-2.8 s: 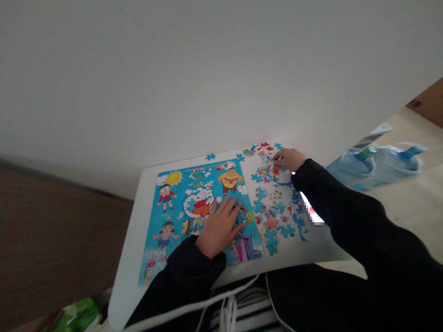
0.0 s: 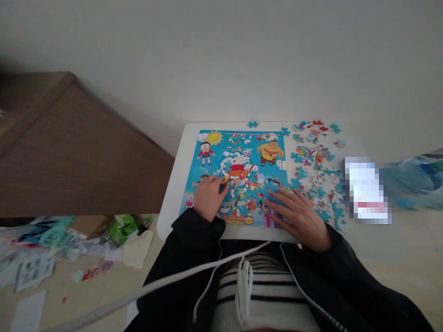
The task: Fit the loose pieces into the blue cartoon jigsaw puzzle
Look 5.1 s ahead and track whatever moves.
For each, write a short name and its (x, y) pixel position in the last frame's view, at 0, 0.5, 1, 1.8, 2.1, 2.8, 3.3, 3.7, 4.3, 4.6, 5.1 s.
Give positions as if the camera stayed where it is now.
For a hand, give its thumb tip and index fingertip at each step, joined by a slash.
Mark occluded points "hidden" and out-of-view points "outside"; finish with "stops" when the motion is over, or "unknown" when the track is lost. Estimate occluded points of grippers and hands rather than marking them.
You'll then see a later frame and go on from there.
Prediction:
yellow puzzle piece: (225, 181) (257, 158) (270, 155) stops
left hand: (227, 185)/(225, 180) (256, 165)/(258, 159) (265, 160)/(268, 159) (255, 160)/(257, 162) (219, 187)/(221, 182) (228, 188)/(233, 181) (229, 195)/(232, 187) (236, 193)/(235, 181) (236, 192)/(235, 181) (241, 193)/(240, 180) (246, 194)/(242, 182)
right hand: (272, 216)/(263, 202) (285, 188)/(277, 176) (275, 161)/(269, 158) (273, 164)/(270, 158) (276, 169)/(271, 159) (264, 207)/(260, 196) (267, 211)/(262, 197) (271, 205)/(265, 197) (301, 194)/(298, 185) (297, 195)/(293, 185) (288, 202)/(282, 192)

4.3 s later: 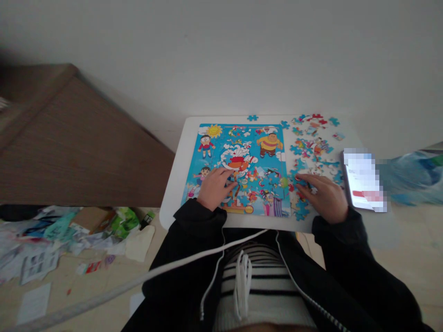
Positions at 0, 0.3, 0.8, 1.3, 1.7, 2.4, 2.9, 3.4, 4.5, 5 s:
left hand: (236, 183)/(235, 172) (241, 183)/(239, 171) (246, 184)/(242, 173) (229, 183)/(227, 171) (226, 197)/(225, 185) (235, 208)/(234, 191) (217, 208)/(221, 202) (231, 201)/(232, 191) (256, 202)/(258, 181) (250, 200)/(253, 181)
right hand: (299, 185)/(296, 176) (295, 184)/(291, 176) (286, 191)/(281, 182) (281, 199)/(278, 184) (290, 191)/(290, 178) (282, 208)/(277, 200) (280, 205)/(274, 198) (259, 203)/(255, 185) (320, 209)/(315, 201) (300, 220)/(299, 209)

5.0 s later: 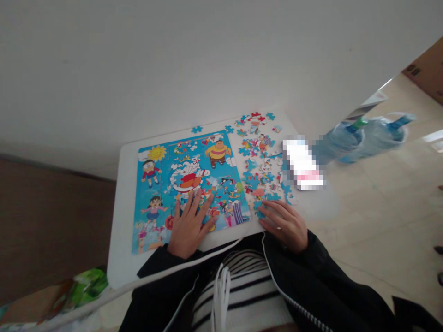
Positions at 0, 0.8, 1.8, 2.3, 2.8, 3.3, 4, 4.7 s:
peach and blue puzzle piece: (260, 192) (260, 189) (189, 203) (210, 197) (237, 206) (248, 197) (260, 186) (260, 192)
left hand: (215, 217)/(212, 196) (262, 212)/(265, 198) (186, 204)/(186, 198) (209, 204)/(208, 194) (231, 214)/(232, 205) (194, 225)/(194, 214) (264, 206)/(258, 184) (259, 212)/(258, 197)
right hand: (264, 221)/(259, 210) (276, 210)/(273, 201) (263, 204)/(260, 195) (278, 191)/(278, 183) (240, 209)/(238, 202) (246, 190)/(243, 181) (286, 192)/(289, 177) (296, 176)/(312, 151)

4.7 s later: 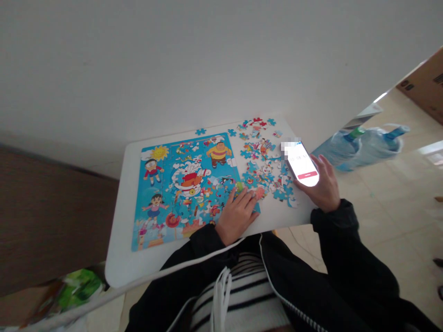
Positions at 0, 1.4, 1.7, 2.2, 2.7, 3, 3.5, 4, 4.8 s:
left hand: (259, 213)/(258, 198) (211, 175)/(210, 168) (216, 174)/(213, 163) (214, 176)/(214, 171) (223, 182)/(224, 173) (223, 183)/(223, 173) (225, 183)/(224, 172) (227, 184)/(225, 171) (211, 173)/(212, 174)
right hand: (295, 180)/(311, 156) (212, 156)/(213, 158) (212, 153)/(211, 154) (219, 154)/(215, 153) (222, 156)/(216, 155) stops

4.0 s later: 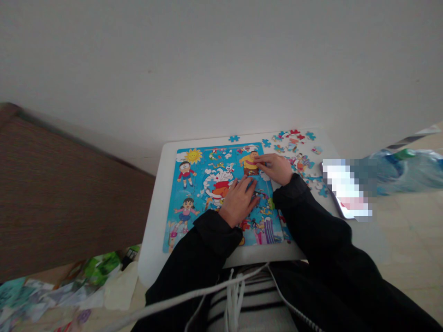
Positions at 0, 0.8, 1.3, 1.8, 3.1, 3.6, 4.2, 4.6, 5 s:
orange patterned puzzle piece: hidden hidden hidden hidden (306, 161) (306, 161) (302, 162) (302, 173) hidden
left hand: (260, 197)/(257, 183) (244, 184)/(244, 184) (242, 177)/(243, 174) (238, 176)/(247, 170) (246, 178)/(247, 168) stops
right hand: (257, 163)/(253, 162) (255, 166)/(252, 164) (255, 166)/(253, 162) (256, 166)/(252, 162) (308, 164)/(300, 160) (318, 169)/(310, 167) (298, 167)/(297, 162) (298, 172)/(297, 172) (334, 203)/(322, 197)

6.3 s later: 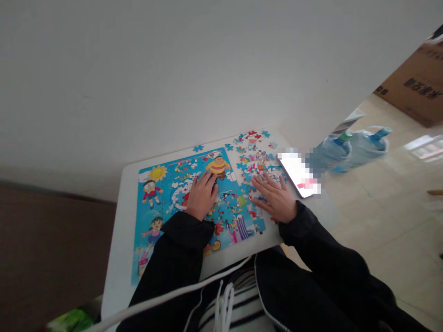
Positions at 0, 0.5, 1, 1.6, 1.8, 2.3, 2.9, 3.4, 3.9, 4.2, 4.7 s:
blue and white puzzle piece: (297, 212) (297, 212) (297, 212) (297, 212) (297, 212) (297, 212) (297, 212) (292, 207) (282, 145) (275, 143) (269, 142)
right hand: (253, 200)/(249, 181) (248, 186)/(246, 171) (284, 192)/(280, 186) (281, 190)/(277, 185) (280, 191)/(276, 186) (293, 168)/(286, 163) (299, 192)/(297, 191) (293, 210)/(291, 211) (281, 147)/(280, 148) (274, 146)/(274, 144) (269, 146)/(269, 140)

